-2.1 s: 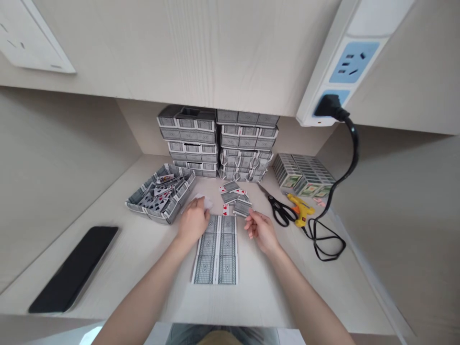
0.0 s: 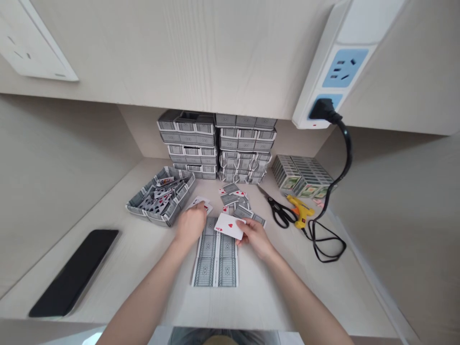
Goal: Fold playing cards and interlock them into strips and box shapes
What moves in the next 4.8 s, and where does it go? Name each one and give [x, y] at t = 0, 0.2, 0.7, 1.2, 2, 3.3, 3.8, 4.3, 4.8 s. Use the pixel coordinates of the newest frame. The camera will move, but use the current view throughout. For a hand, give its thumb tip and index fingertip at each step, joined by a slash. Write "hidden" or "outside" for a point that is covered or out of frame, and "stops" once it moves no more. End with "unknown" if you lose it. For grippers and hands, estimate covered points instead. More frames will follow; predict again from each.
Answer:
black king playing card: [201, 204] [201, 206] [210, 213] [214, 219] [234, 224] stops
left hand: [203, 210]/[203, 207] [200, 214]/[204, 206] [213, 214]/[207, 217] [216, 216]/[224, 214] [226, 215]/[227, 209] [229, 221]/[229, 217] stops

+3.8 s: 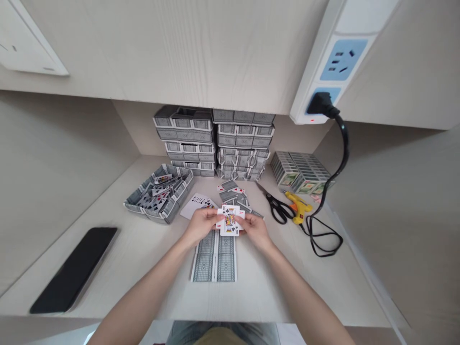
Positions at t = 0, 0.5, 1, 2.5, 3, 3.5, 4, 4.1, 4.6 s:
ace of hearts playing card: [229, 221] [230, 222] [230, 221] [232, 221] [232, 222] [234, 222] [242, 215] stops
left hand: [228, 217]/[227, 214] [228, 217]/[227, 214] [228, 217]/[227, 214] [229, 219]/[225, 219] [228, 216]/[224, 221] [225, 214]/[223, 226] [234, 221]/[228, 233] stops

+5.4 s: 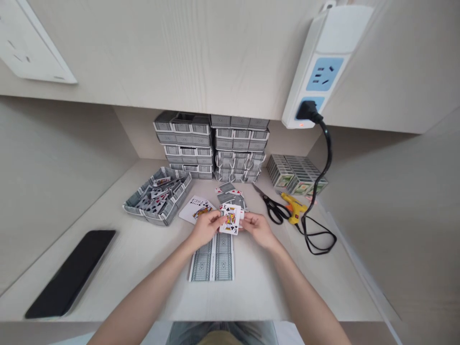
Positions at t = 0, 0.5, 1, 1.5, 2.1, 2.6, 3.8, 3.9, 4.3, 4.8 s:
left hand: [227, 219]/[221, 227] [228, 218]/[224, 228] [229, 219]/[224, 228] [230, 224]/[226, 232] [229, 220]/[225, 231] [230, 226]/[227, 235] [234, 232]/[232, 237] [234, 234]/[233, 238] [229, 226]/[227, 230] [230, 226]/[228, 229]

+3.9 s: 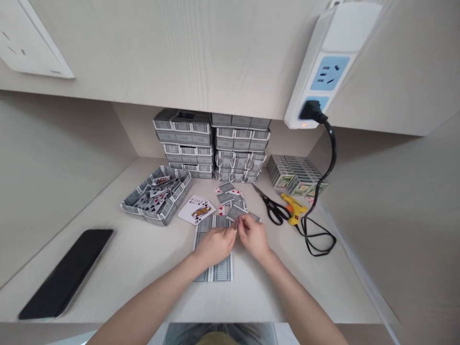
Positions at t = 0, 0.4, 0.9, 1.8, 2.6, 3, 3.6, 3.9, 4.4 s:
ace of hearts playing card: [236, 224] [236, 219] [234, 222] [231, 215] [229, 213] [233, 222] hidden hidden hidden
black king playing card: [236, 225] [234, 221] [234, 223] [228, 216] [227, 214] [232, 223] stops
left hand: [234, 235]/[232, 238] [229, 226]/[226, 231] [230, 227]/[228, 230] [226, 220]/[224, 228] [225, 213]/[226, 218] [232, 220]/[233, 225] [226, 219]/[226, 214] [224, 217]/[224, 211] [224, 218]/[225, 209]
right hand: [240, 222]/[237, 223] [239, 220]/[235, 217] [239, 221]/[236, 224] [237, 220]/[233, 220] [244, 211]/[232, 213] [240, 213]/[228, 219] [237, 217]/[232, 216] stops

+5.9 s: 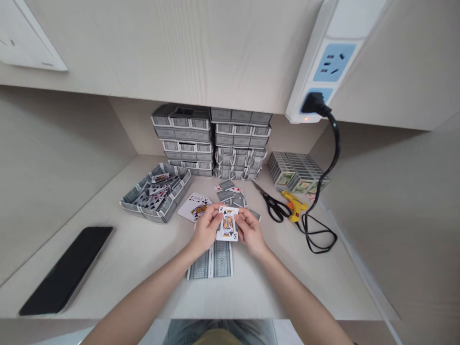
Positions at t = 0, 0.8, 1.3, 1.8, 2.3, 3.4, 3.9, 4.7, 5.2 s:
black king playing card: [228, 223] [227, 228] [226, 229] [227, 239] [226, 235] [226, 242] [224, 218] [229, 210] [225, 219]
left hand: [224, 215]/[224, 208] [221, 215]/[223, 215] [218, 217]/[224, 217] [221, 222]/[226, 226] [228, 218]/[221, 228] [230, 218]/[223, 234] [229, 216]/[224, 213] stops
right hand: [236, 215]/[233, 215] [235, 216]/[232, 216] [237, 218]/[234, 215] [233, 221]/[228, 232] [232, 221]/[238, 234] [229, 227]/[231, 240] [234, 217]/[230, 223] [237, 214]/[240, 216] [234, 216]/[235, 218]

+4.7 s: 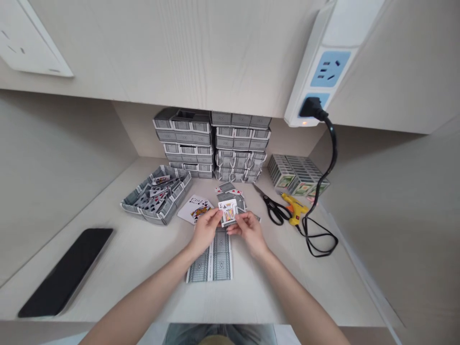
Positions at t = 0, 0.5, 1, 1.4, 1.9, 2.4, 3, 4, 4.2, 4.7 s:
black king playing card: [229, 213] [225, 221] [226, 223] [226, 226] [225, 230] [223, 236] [228, 234] [222, 245] [222, 243] [225, 232]
left hand: [224, 212]/[226, 211] [220, 215]/[224, 213] [221, 216]/[223, 216] [222, 217]/[222, 218] [220, 222]/[223, 221] [218, 221]/[223, 225] [227, 220]/[223, 227] [231, 229]/[220, 238] [230, 226]/[226, 237] [228, 218]/[220, 230]
right hand: [237, 216]/[240, 218] [234, 219]/[235, 221] [234, 219]/[233, 218] [233, 219]/[232, 218] [232, 222]/[234, 223] [232, 220]/[222, 230] [231, 222]/[230, 233] [224, 237]/[223, 244] [225, 235]/[224, 244] [224, 231]/[226, 236]

